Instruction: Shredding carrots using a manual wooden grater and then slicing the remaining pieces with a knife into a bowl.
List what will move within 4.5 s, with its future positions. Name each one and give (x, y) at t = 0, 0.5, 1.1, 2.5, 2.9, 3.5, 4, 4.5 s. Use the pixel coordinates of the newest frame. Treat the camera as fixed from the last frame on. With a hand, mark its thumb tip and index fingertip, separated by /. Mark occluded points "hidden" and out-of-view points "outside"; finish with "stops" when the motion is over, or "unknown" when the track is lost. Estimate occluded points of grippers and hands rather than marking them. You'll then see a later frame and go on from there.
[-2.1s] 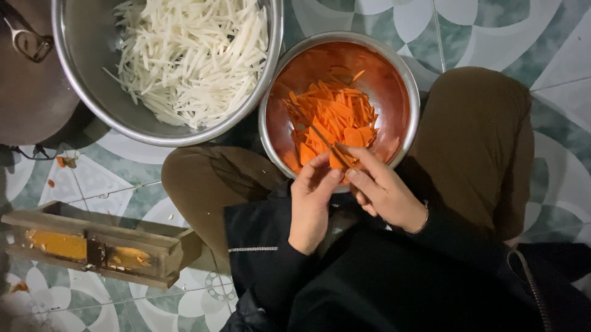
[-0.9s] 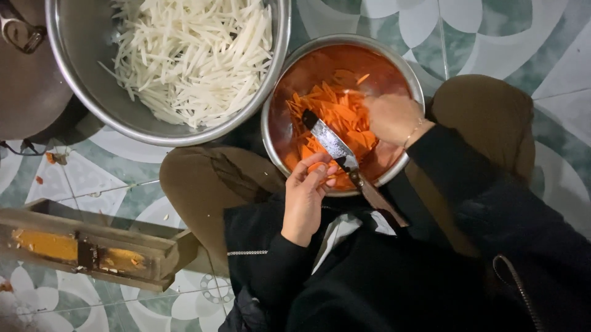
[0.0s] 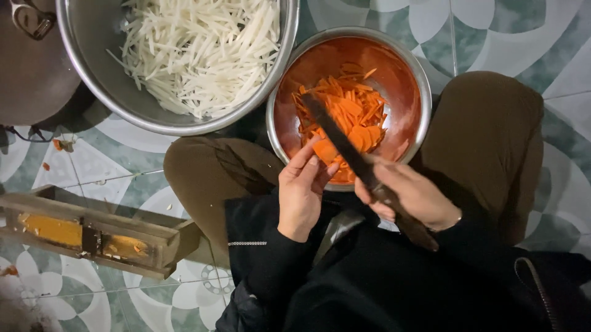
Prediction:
kitchen knife with wooden handle: (366, 172) (357, 173) (356, 179) (352, 169) (368, 160) (367, 167) (346, 173) (350, 172)
small carrot chunk: (326, 150) (332, 151) (330, 151) (332, 155) (335, 160) (335, 157) (326, 158) (334, 149)
left hand: (316, 160)/(316, 138) (328, 157)/(323, 140) (329, 159)/(321, 141) (327, 157)/(333, 139) (331, 168)/(330, 142) (328, 150)/(332, 141) (325, 154)/(321, 143) (330, 156)/(326, 157)
right hand: (378, 164)/(348, 161) (370, 173)/(341, 151) (363, 175)/(338, 152) (357, 177)/(345, 148) (377, 154)/(352, 173) (379, 155)/(362, 171) (350, 187)/(344, 143) (357, 185)/(347, 143)

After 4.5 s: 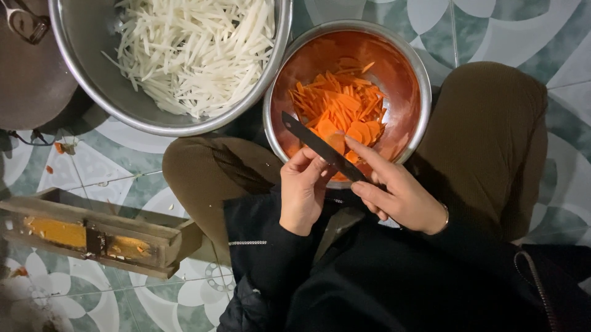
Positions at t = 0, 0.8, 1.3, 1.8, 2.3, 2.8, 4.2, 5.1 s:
kitchen knife with wooden handle: (349, 171) (356, 171) (345, 177) (339, 189) (339, 186) (341, 180) (377, 162) (350, 166)
small carrot chunk: (332, 148) (324, 154) (326, 155) (324, 165) (325, 164) hidden hidden (328, 150)
left hand: (329, 155)/(325, 156) (323, 160)/(322, 148) (337, 170)/(323, 140) (333, 181)/(319, 152) (338, 184)/(325, 161) (337, 160)/(351, 165) (331, 155)/(337, 148) (325, 142)/(320, 140)
right hand: (356, 184)/(345, 141) (366, 176)/(344, 145) (359, 190)/(339, 148) (357, 203)/(336, 157) (355, 198)/(337, 161) (346, 190)/(330, 159) (377, 145)/(368, 169) (357, 178)/(346, 145)

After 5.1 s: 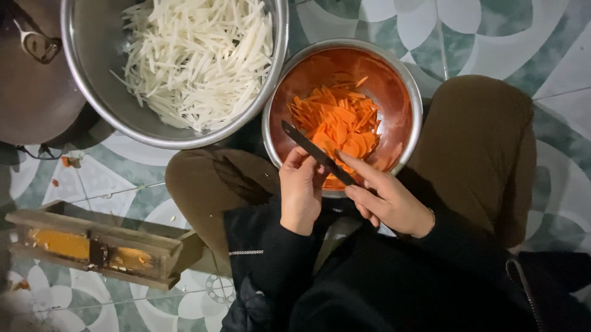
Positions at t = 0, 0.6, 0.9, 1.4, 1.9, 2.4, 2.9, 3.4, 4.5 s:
left hand: (320, 153)/(315, 151) (320, 154)/(317, 148) (320, 152)/(317, 145) (320, 155)/(316, 153) (319, 153)/(316, 150) (324, 157)/(325, 154) (323, 159)/(322, 158) (328, 157)/(330, 162) (271, 148)/(324, 131)

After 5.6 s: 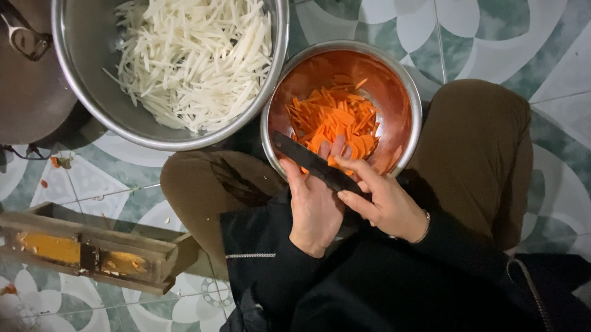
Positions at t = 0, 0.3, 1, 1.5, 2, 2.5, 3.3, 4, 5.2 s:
kitchen knife with wooden handle: (338, 181) (338, 181) (343, 171) (342, 160) (353, 168) (355, 168) (337, 177) (340, 181) (337, 185)
left hand: (283, 159)/(331, 138) (286, 166)/(328, 143) (314, 165)/(340, 136) (336, 168)/(338, 151) (334, 171)/(334, 151) (336, 164)/(333, 153) (325, 164)/(321, 163) (320, 166)/(315, 158) (324, 165)/(323, 161)
right hand: (343, 190)/(334, 158) (339, 190)/(333, 161) (343, 184)/(339, 152) (353, 172)/(347, 157) (365, 165)/(344, 177) (368, 160)/(341, 171) (347, 191)/(334, 160) (351, 190)/(338, 157) (348, 197)/(336, 162)

